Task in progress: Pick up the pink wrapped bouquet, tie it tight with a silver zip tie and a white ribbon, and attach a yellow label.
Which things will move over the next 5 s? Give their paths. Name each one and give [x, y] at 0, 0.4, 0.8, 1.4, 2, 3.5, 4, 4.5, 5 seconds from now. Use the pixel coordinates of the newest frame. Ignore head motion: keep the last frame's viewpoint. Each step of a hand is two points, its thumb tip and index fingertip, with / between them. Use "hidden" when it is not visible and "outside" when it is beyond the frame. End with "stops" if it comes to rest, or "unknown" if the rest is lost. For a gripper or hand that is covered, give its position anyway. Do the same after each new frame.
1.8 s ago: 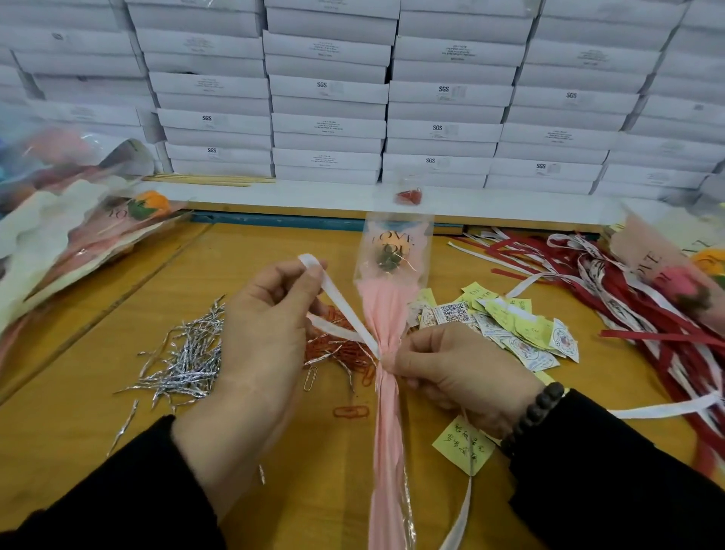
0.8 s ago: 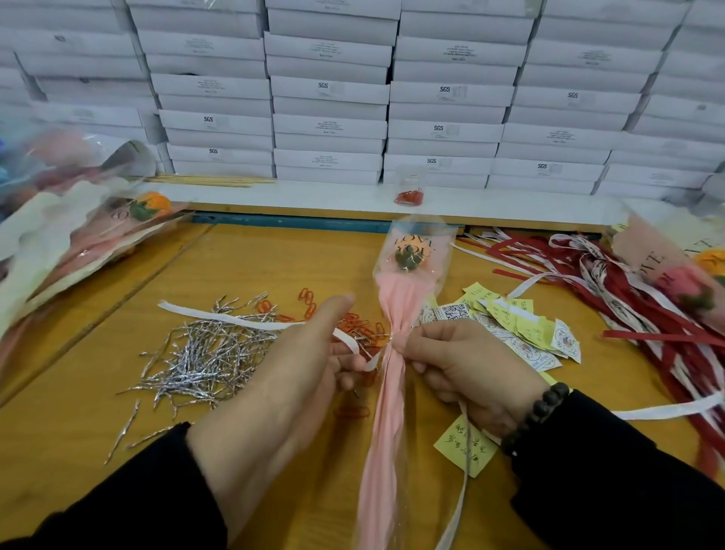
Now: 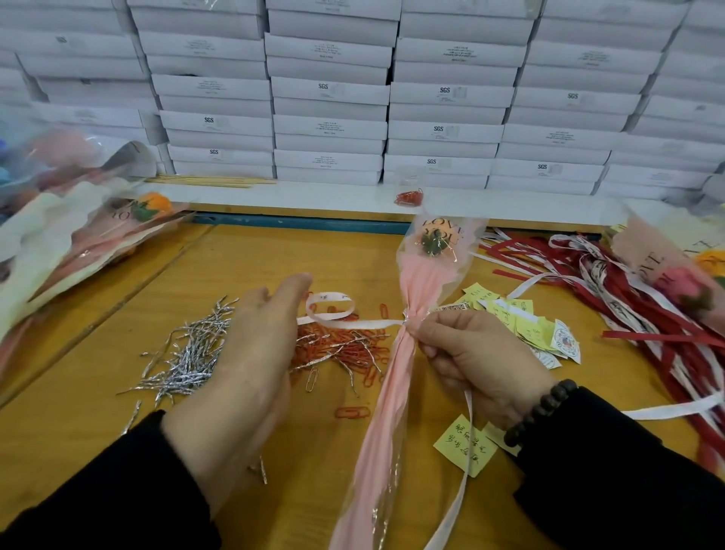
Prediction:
pink wrapped rose bouquet: [412, 312] [399, 315] [384, 346] [374, 370] [373, 370] [368, 371] stops
white ribbon: [385, 324] [389, 327] [369, 352] [369, 333] [417, 316] [374, 358] [368, 382] stops
left hand: [310, 273]/[289, 281] [396, 320]/[404, 362] [363, 299]/[360, 325] [388, 348]/[384, 386] [387, 350]/[375, 388] [374, 333]/[378, 388] [373, 347]/[378, 367] [374, 346]/[371, 350] [377, 352]/[371, 354]
right hand: [402, 325]/[429, 350] [389, 329]/[420, 357] [369, 367]/[402, 391] [382, 381]/[409, 406] [413, 304]/[397, 327] [388, 353]/[388, 350] [377, 431]/[384, 453] [357, 387]/[368, 354] [359, 379]/[380, 378]

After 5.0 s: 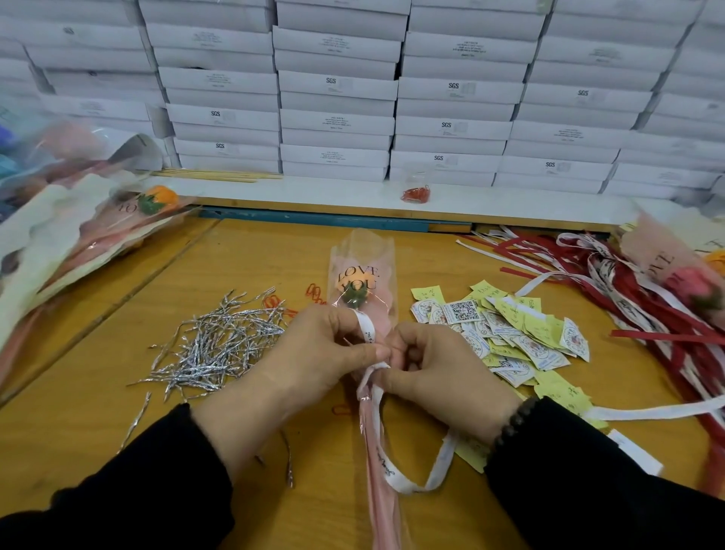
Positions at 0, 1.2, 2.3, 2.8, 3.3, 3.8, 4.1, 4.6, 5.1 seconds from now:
pink wrapped rose bouquet: [373, 369] [363, 374] [363, 375] [367, 373] [368, 373] [377, 370] [371, 365] [369, 365] [380, 348]
white ribbon: [373, 380] [372, 382] [381, 385] [378, 392] [379, 391] [385, 392] [373, 382] [370, 381] [377, 361]
left hand: [387, 348]/[380, 349] [379, 353]/[372, 363] [374, 359]/[374, 367] [375, 362]/[376, 371] [369, 366]/[367, 373] [360, 372]/[352, 378] [353, 353]/[343, 362] [365, 384]/[364, 363] [358, 354]/[354, 357]
right hand: [367, 374]/[390, 373] [375, 374]/[382, 375] [450, 354]/[480, 364] [435, 331]/[449, 334] [417, 396]/[427, 392] [438, 400]/[455, 399] [425, 383]/[420, 372] [380, 370]/[373, 361] [390, 363]/[395, 365]

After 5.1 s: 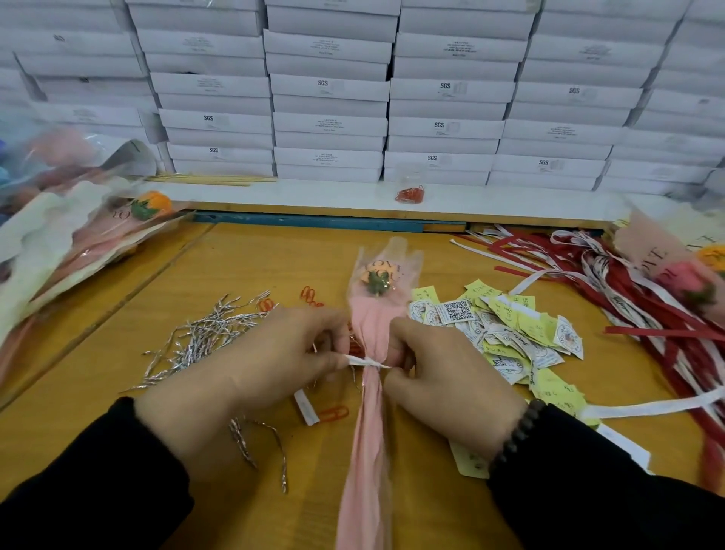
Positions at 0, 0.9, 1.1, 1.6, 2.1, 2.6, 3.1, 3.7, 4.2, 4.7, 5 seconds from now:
pink wrapped rose bouquet: [373, 349] [370, 342] [369, 344] [369, 357] [364, 362] [363, 362] [368, 364] [365, 365] [367, 362] [375, 350] [387, 347]
white ribbon: [370, 363] [367, 348] [365, 352] [365, 358] [364, 362] [365, 353] [368, 358] [368, 358] [375, 361] [372, 359] [384, 356]
left hand: [351, 356]/[347, 359] [347, 317]/[355, 316] [349, 318]/[365, 311] [366, 305]/[373, 348] [378, 338]/[360, 387] [368, 341]/[361, 387] [385, 352]/[363, 386] [371, 362]/[372, 378] [367, 366]/[362, 376] [347, 347]/[340, 356] [340, 341]/[332, 350]
right hand: [383, 364]/[388, 367] [379, 369]/[380, 370] [375, 373]/[375, 374] [382, 376]/[382, 382] [385, 371]/[390, 402] [392, 352]/[366, 351] [377, 354]/[342, 345] [374, 354]/[346, 347] [375, 361]/[375, 364] [386, 354]/[392, 361] [411, 358]/[409, 365]

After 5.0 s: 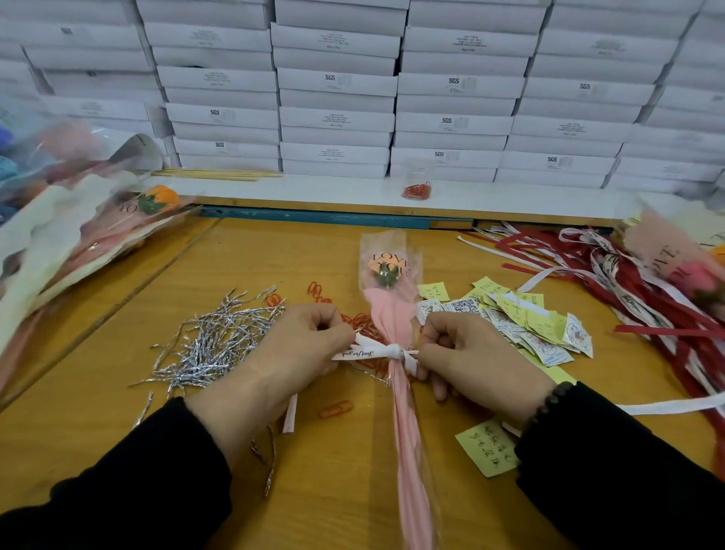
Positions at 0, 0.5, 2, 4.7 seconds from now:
pink wrapped rose bouquet: [395, 344] [391, 346] [395, 332] [302, 401]
white ribbon: [392, 353] [390, 360] [399, 339] hidden
left hand: [348, 337]/[341, 346] [361, 337]/[363, 341] [336, 322]/[343, 328] [371, 298]/[351, 337]
right hand: [419, 355]/[417, 361] [418, 361]/[416, 366] [426, 344]/[427, 346] [358, 339]/[356, 333]

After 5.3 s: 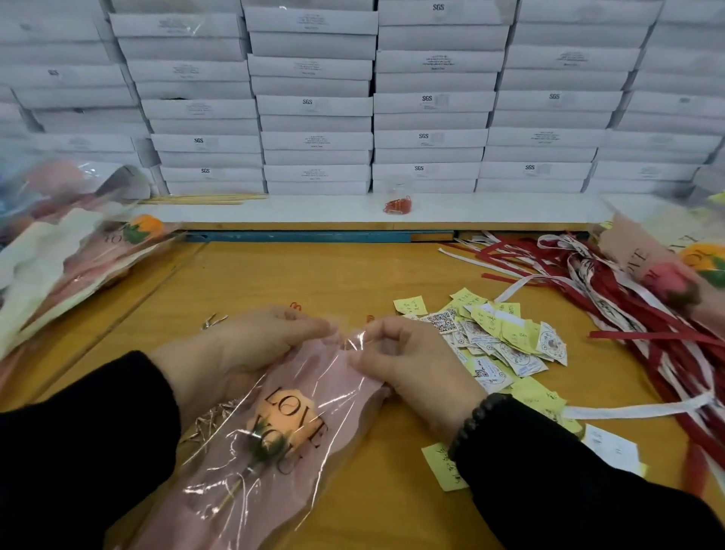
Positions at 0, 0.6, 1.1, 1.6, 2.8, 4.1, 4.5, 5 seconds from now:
pink wrapped rose bouquet: [261, 459] [276, 463] [281, 467] [277, 465] [278, 463] [281, 466] stops
yellow handwritten label: hidden hidden [447, 357] [447, 359] [350, 324] [351, 316] [336, 337] [337, 344]
left hand: [341, 341]/[341, 351] [341, 344]/[339, 345] [346, 348]/[341, 345] [340, 343]/[336, 345] [342, 342]/[339, 344] [344, 344]/[341, 348] [351, 355]/[349, 340] [346, 365]/[348, 357]
right hand: [342, 360]/[349, 350] [345, 361]/[341, 329] [433, 333]/[434, 329] [432, 356]/[441, 339] [352, 324]/[352, 308] [347, 299]/[344, 286] [332, 321]/[337, 311] [331, 337]/[341, 333]

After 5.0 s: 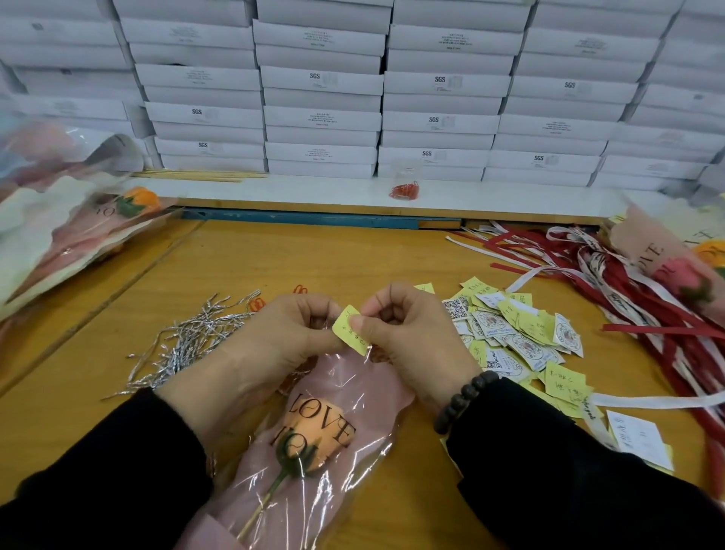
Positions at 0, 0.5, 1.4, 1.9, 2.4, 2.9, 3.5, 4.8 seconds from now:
yellow handwritten label: [352, 329] [350, 333] [348, 333] [356, 336] stops
red paper clip: hidden hidden hidden [389, 303] [380, 306] [382, 312] [379, 311] [366, 312]
left hand: [360, 350]/[364, 342] [355, 322]/[358, 336] [344, 318]/[345, 338] [356, 320]/[356, 339] [360, 323]/[360, 342] [359, 324]/[356, 341] [360, 324]/[361, 342] [362, 324]/[364, 341]
right hand: [345, 321]/[356, 317] [354, 303]/[358, 315] [407, 329]/[378, 336] [383, 299]/[386, 286] [379, 297]/[377, 296] [379, 305]/[370, 295] [377, 309]/[369, 298] [370, 321]/[364, 306]

